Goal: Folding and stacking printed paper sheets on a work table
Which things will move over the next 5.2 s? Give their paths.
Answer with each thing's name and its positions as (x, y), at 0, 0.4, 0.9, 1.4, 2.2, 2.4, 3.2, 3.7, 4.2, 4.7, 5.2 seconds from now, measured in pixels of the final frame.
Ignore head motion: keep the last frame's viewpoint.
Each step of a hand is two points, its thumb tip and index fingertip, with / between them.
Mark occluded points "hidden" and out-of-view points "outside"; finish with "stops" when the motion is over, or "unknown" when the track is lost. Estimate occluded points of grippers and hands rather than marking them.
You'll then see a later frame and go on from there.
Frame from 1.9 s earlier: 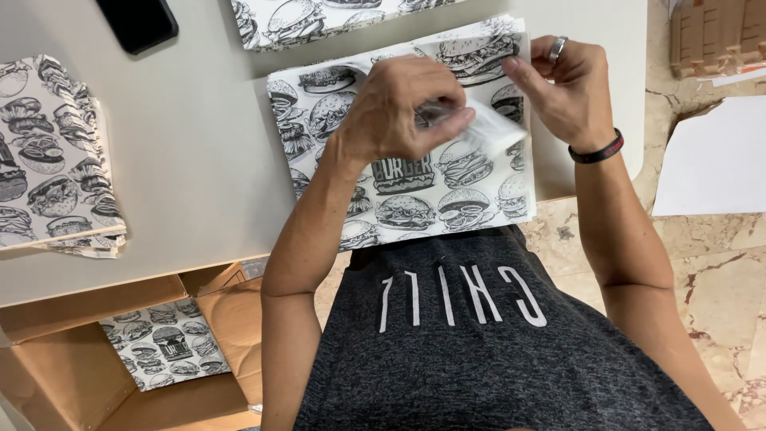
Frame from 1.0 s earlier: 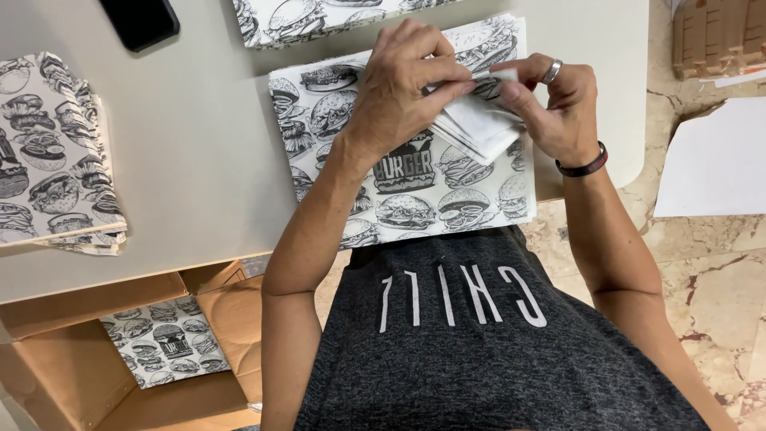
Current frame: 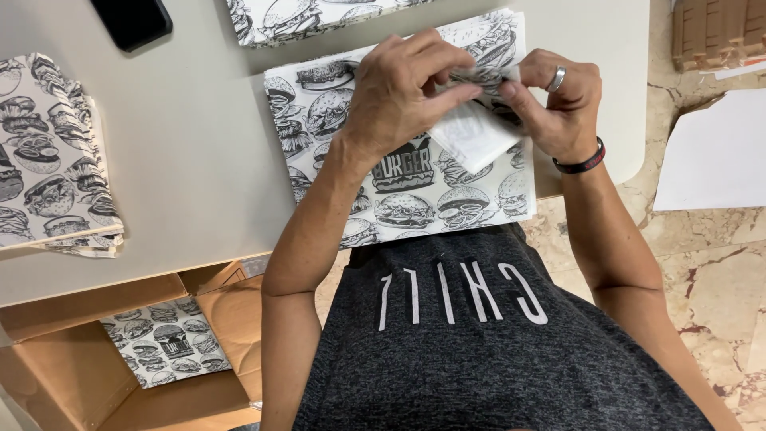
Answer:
left hand: (479, 90)/(468, 67) (473, 92)/(459, 81) (472, 82)/(467, 75) (451, 116)/(448, 124) (473, 90)/(448, 73) (469, 90)/(459, 78) (479, 94)/(464, 70) (468, 98)/(451, 87) (473, 123)/(453, 105) (439, 60)/(455, 59) (447, 84)/(429, 99)
right hand: (502, 83)/(500, 88) (500, 89)/(492, 77) (514, 77)/(500, 73) (499, 58)/(518, 85) (485, 72)/(505, 77) (490, 71)/(500, 78) (485, 76)/(506, 85) (502, 78)/(502, 78) (507, 61)/(518, 76) (509, 125)/(491, 100) (539, 59)/(514, 22)

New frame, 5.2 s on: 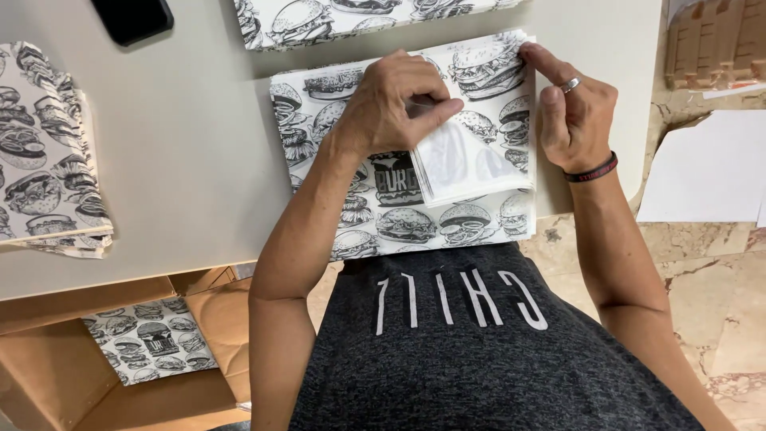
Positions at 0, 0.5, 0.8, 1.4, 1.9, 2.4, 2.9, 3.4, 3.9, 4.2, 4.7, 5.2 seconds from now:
left hand: (457, 105)/(437, 118) (462, 99)/(440, 102) (446, 95)/(440, 108) (458, 94)/(443, 94) (458, 93)/(436, 109) (457, 91)/(433, 100) (460, 112)/(445, 101) (460, 97)/(430, 107) (455, 108)/(444, 99) (446, 101)/(443, 107) (454, 94)/(431, 97) (451, 99)/(440, 108)
right hand: (553, 91)/(528, 49) (538, 126)/(504, 76) (570, 83)/(544, 44) (551, 116)/(514, 66) (539, 59)/(537, 54) (519, 79)/(513, 69) (546, 62)/(527, 48) (529, 88)/(507, 61) (541, 69)/(520, 51) (525, 80)/(509, 58) (566, 54)/(554, 37) (523, 74)/(518, 56)

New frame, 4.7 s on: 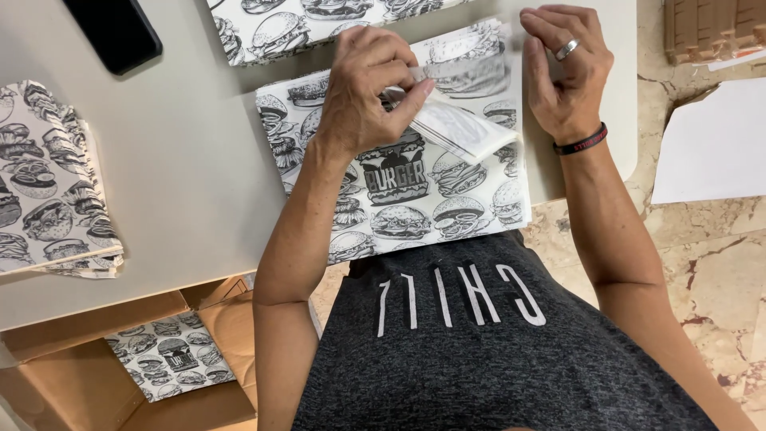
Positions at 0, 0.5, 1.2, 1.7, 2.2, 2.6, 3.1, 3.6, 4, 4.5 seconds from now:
left hand: (431, 87)/(409, 92) (425, 90)/(419, 101) (426, 85)/(415, 111) (433, 81)/(413, 89) (436, 89)/(409, 102) (436, 91)/(411, 96) (437, 85)/(411, 102) (434, 87)/(418, 89) (434, 82)/(412, 101) (434, 82)/(413, 89)
right hand: (535, 35)/(521, 20) (497, 59)/(491, 43) (516, 55)/(495, 42) (518, 73)/(490, 36) (522, 60)/(495, 43) (513, 77)/(482, 52) (529, 53)/(499, 39) (524, 69)/(494, 35) (528, 55)/(496, 42) (532, 64)/(497, 40)

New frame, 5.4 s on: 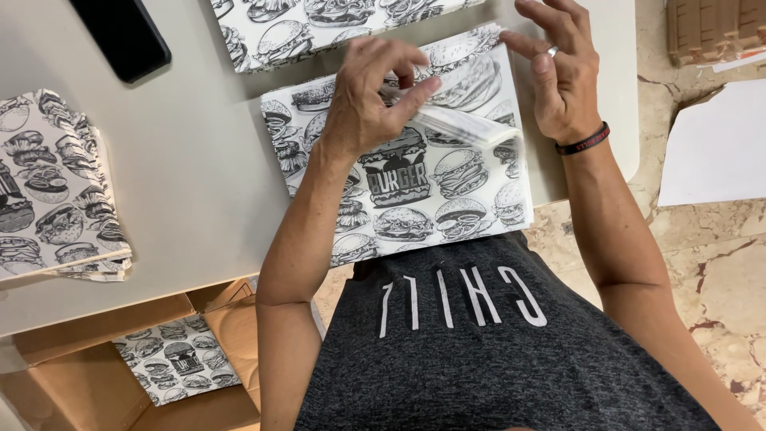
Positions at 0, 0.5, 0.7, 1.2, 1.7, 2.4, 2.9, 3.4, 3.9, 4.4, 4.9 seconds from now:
left hand: (434, 85)/(424, 68) (433, 81)/(415, 95) (433, 80)/(415, 91) (431, 75)/(416, 92) (416, 71)/(409, 96) (433, 75)/(412, 80) (431, 72)/(408, 94) (431, 75)/(414, 88) (434, 71)/(413, 95) (430, 75)/(416, 92) (433, 73)/(423, 82)
right hand: (542, 56)/(501, 39) (518, 65)/(484, 51) (526, 67)/(494, 38) (520, 61)/(489, 48) (539, 52)/(499, 44) (552, 54)/(509, 34) (522, 59)/(490, 46) (545, 51)/(502, 44) (519, 63)/(485, 51) (539, 50)/(500, 45) (515, 74)/(478, 57)

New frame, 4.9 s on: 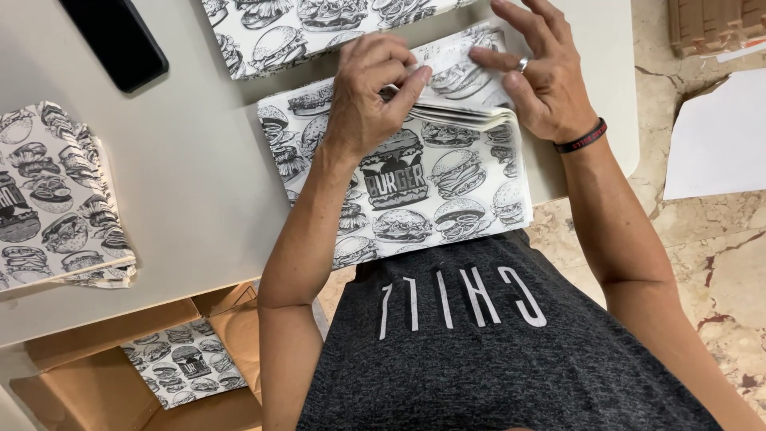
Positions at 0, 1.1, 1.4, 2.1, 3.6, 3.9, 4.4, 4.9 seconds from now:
left hand: (427, 75)/(417, 84) (424, 78)/(402, 97) (428, 73)/(413, 92) (430, 78)/(408, 94) (430, 79)/(408, 101) (428, 79)/(408, 92) (425, 75)/(406, 101) (427, 80)/(413, 85)
right hand: (508, 74)/(472, 57) (545, 50)/(494, 41) (525, 52)/(488, 42) (547, 51)/(498, 37) (513, 62)/(478, 46) (517, 73)/(483, 42) (516, 55)/(485, 45) (530, 60)/(491, 37)

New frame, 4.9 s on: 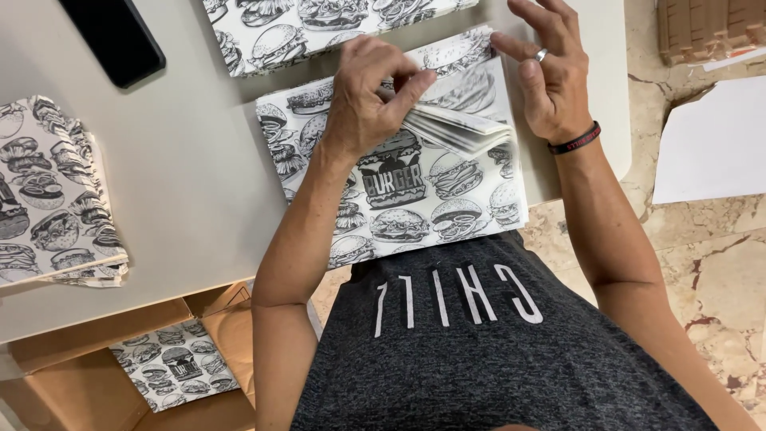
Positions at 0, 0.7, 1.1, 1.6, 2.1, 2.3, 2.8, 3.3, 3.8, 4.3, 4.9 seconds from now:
left hand: (428, 82)/(413, 87) (429, 77)/(412, 90) (426, 75)/(417, 89) (429, 75)/(421, 46) (394, 97)/(422, 100) (415, 88)/(410, 110) (423, 81)/(419, 67) (428, 83)/(402, 104) (415, 77)/(410, 102) (429, 82)/(406, 95) (426, 76)/(407, 98)
right hand: (529, 63)/(490, 41) (519, 74)/(480, 51) (519, 56)/(487, 44) (536, 53)/(493, 38) (521, 53)/(487, 42) (514, 58)/(483, 45) (537, 49)/(495, 40) (511, 64)/(478, 51) (526, 56)/(488, 49) (510, 75)/(472, 56) (510, 63)/(477, 51)

